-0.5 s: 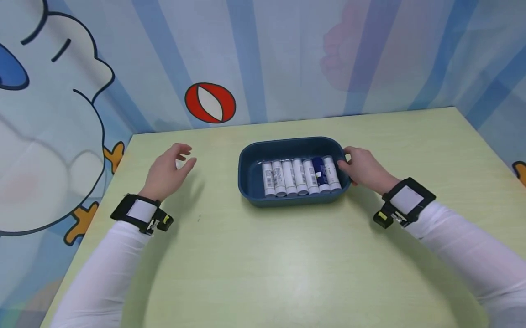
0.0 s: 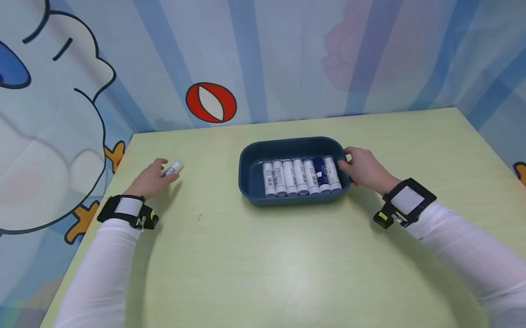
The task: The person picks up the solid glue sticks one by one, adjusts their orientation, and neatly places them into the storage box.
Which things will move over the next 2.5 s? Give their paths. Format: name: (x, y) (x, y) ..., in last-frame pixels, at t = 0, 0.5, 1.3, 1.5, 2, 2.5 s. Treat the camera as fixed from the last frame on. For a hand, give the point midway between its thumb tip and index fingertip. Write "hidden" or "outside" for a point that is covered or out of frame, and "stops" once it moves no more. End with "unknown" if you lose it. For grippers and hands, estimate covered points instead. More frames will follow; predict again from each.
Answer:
white glue stick: (171, 170) (171, 170) (175, 175) (184, 169) (212, 155) (249, 153)
left hand: (179, 166) (180, 166) (186, 169) (193, 162) (219, 148) (250, 141)

